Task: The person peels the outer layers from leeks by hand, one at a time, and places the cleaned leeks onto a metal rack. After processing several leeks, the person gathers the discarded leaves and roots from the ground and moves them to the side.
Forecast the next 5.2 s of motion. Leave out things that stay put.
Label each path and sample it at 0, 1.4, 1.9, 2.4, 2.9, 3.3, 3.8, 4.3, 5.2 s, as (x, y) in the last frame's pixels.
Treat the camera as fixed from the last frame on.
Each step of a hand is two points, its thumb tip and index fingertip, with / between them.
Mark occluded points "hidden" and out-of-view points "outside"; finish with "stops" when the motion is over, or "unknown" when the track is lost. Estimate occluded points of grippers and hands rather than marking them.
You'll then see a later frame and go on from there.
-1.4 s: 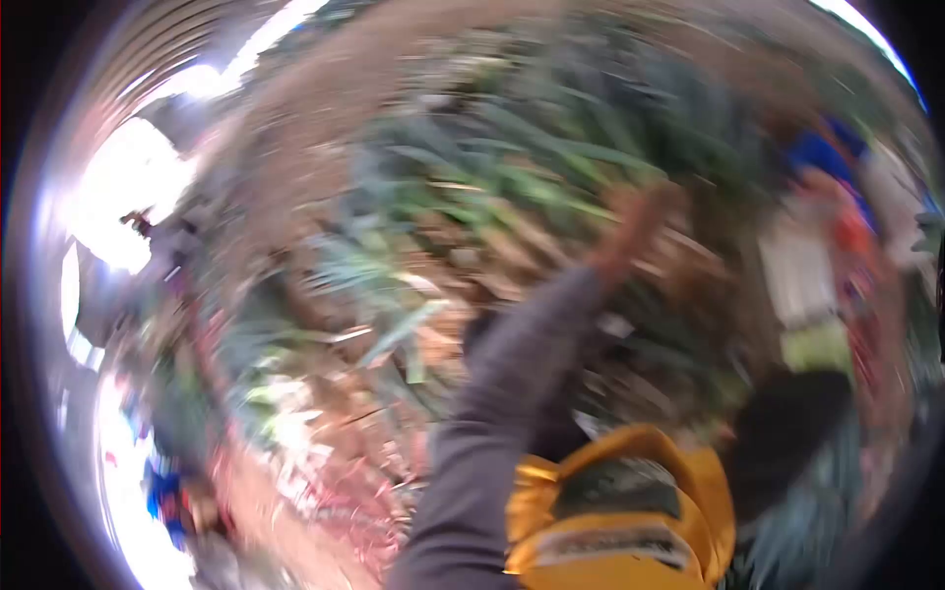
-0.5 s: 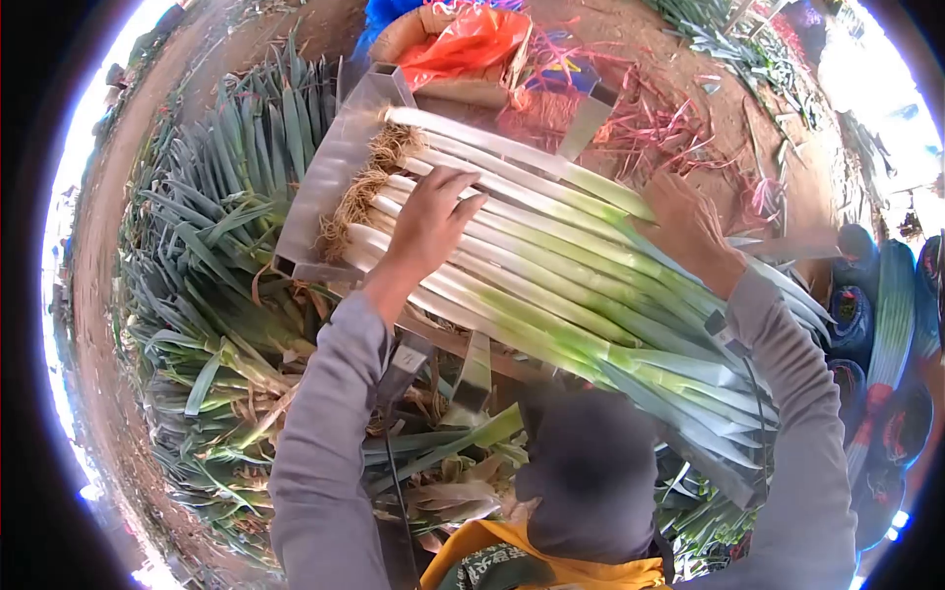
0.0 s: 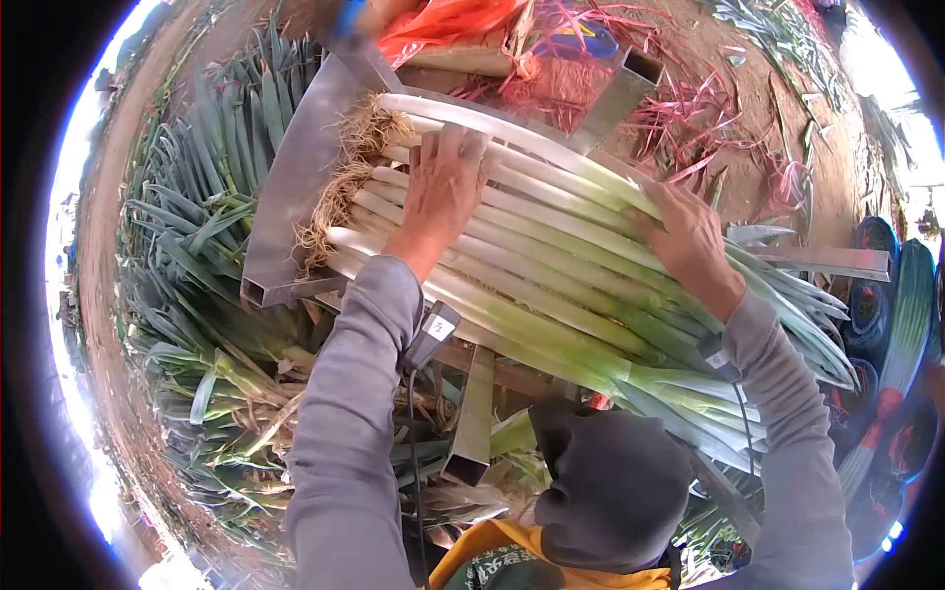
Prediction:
peeled white leek: (591, 173) (646, 206) (628, 203) (605, 192) (588, 187) (605, 203) (592, 205) (554, 206) hidden
left hand: (491, 161)/(483, 138) (486, 171)/(481, 139) (488, 171)/(481, 138) (446, 149)/(444, 132) (444, 146)/(444, 125) (446, 150)/(449, 127) (434, 161)/(431, 123) (368, 265)/(364, 251) (311, 471)/(315, 444)
right hand: (633, 215)/(644, 186) (690, 246)/(688, 212) (690, 231)/(679, 215) (626, 217)/(629, 185) (624, 198)/(620, 180) (624, 211)/(620, 193) (593, 260)/(593, 222) (629, 294)/(630, 246) (548, 394)/(533, 369)

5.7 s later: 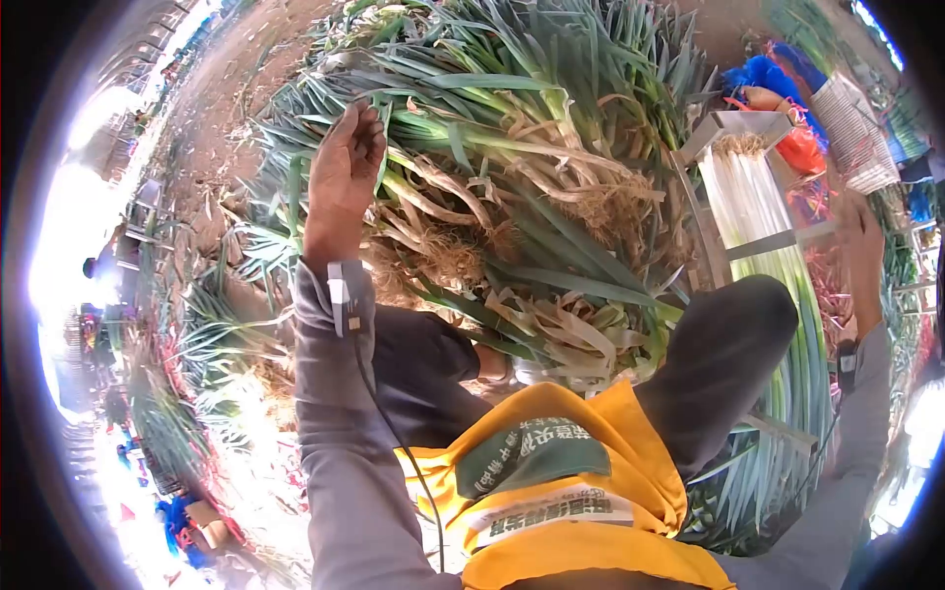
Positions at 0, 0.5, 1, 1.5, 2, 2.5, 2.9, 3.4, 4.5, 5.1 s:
thick curved leek: (418, 165) (405, 166) (392, 126) (415, 121) (405, 145) (432, 154) (449, 158) (386, 146) (367, 160) (383, 190)
pale strip of leek skin: hidden hidden hidden hidden hidden hidden hidden hidden (514, 286) (554, 285)
left hand: (349, 111)/(363, 106) (306, 149)/(317, 142) (350, 159)/(360, 155) (402, 97)/(419, 88) (333, 89)/(351, 78) (363, 104)/(389, 90) (415, 103)/(418, 88) (333, 92)/(332, 84) (284, 109)/(301, 106) (309, 152)/(329, 153)
right hand: (845, 210)/(843, 204) (456, 195)/(461, 186) (464, 162)/(466, 172) (493, 205)/(501, 185) (534, 235)/(533, 235) (494, 155)/(495, 131) (425, 117)/(440, 109) (577, 290)/(584, 277) (540, 246)/(537, 217) (524, 313)/(536, 307)

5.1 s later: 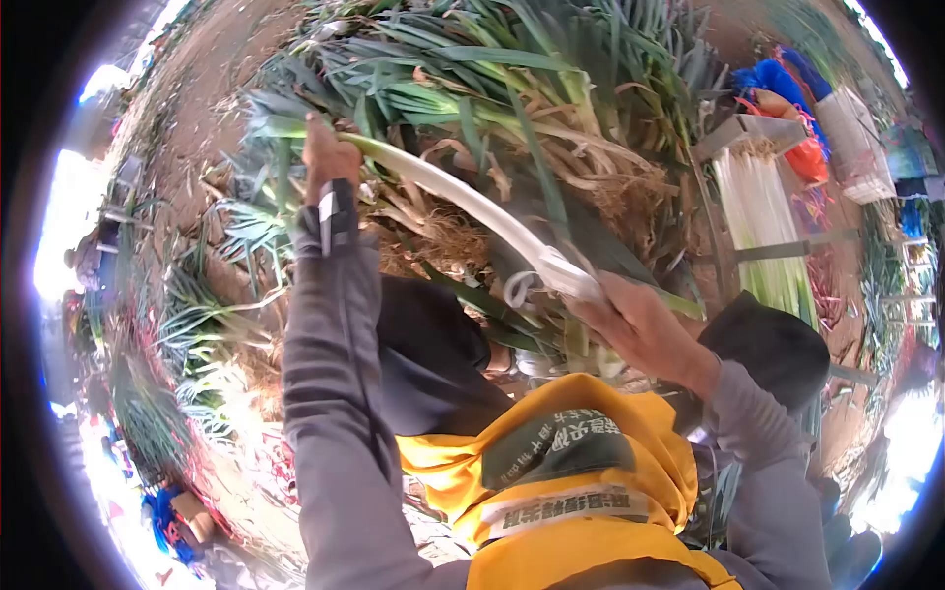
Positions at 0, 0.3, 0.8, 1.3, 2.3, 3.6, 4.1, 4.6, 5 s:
thick curved leek: (406, 165) (395, 150) (406, 113) (409, 116) (571, 46) hidden hidden hidden hidden
slender leafy leek: (509, 122) (509, 122) (509, 122) (509, 122) (509, 122) (509, 122) (509, 122) (438, 80) (270, 132)
pale strip of leek skin: (569, 276) (641, 346) (552, 220) (579, 248) stops
left hand: (308, 119)/(331, 121) (311, 120)/(318, 123) (297, 102)/(298, 102) (293, 98)/(316, 98) (510, 41)/(538, 43) (535, 61)/(540, 68) (409, 77)/(421, 75) (366, 115)/(381, 116) (438, 103)/(461, 103)
right hand: (576, 316)/(584, 308) (678, 398)/(675, 393) (559, 204)/(563, 164) (802, 290)/(787, 300) (619, 38)/(591, 31) (800, 250)/(796, 239) (655, 137)/(648, 120) (527, 149)/(534, 143) (602, 244)/(600, 210)

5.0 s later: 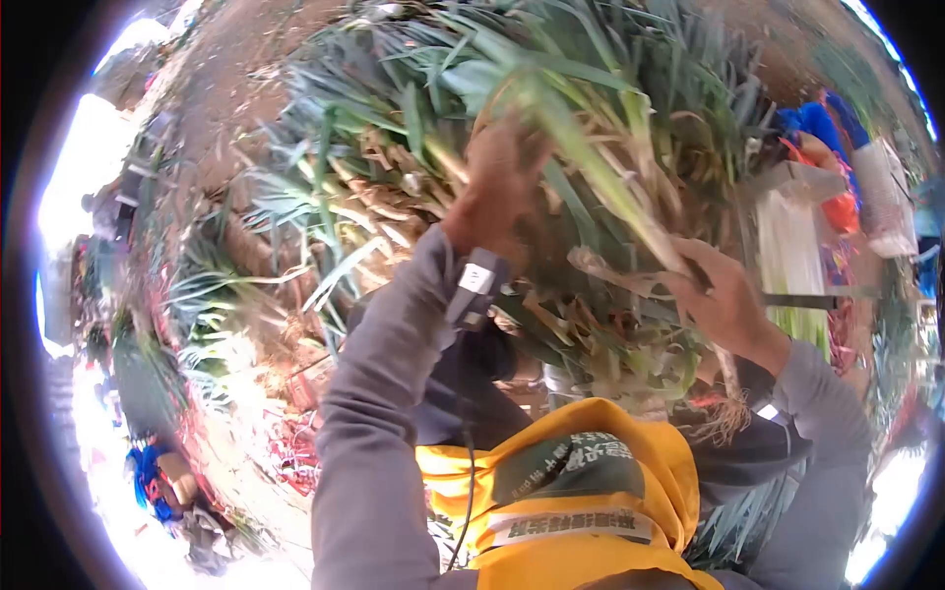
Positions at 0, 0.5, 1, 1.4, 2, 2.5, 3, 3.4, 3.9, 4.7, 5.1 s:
slender leafy leek: (583, 155) (585, 93) (541, 140) (511, 132) (543, 121) (535, 119) (473, 121) (459, 126) (464, 152) (549, 144) (510, 134)
left hand: (512, 106)/(534, 110) (500, 27)/(525, 28) (477, 50)/(488, 36) (428, 34)/(484, 34) (517, 44)/(533, 37) (483, 33)/(485, 34) (379, 38)/(395, 39) (344, 59)/(358, 57) (362, 96)/(353, 107) (532, 52)/(559, 56) (444, 40)/(461, 39)
right hand: (665, 282)/(666, 247) (598, 122)/(588, 103) (558, 157)/(565, 148) (618, 286)/(619, 266) (579, 155)/(584, 146) (578, 218)/(587, 206) (646, 325)/(647, 319) (605, 273)/(613, 249) (689, 378)/(684, 364) (552, 92)/(558, 79) (590, 139)/(593, 134)

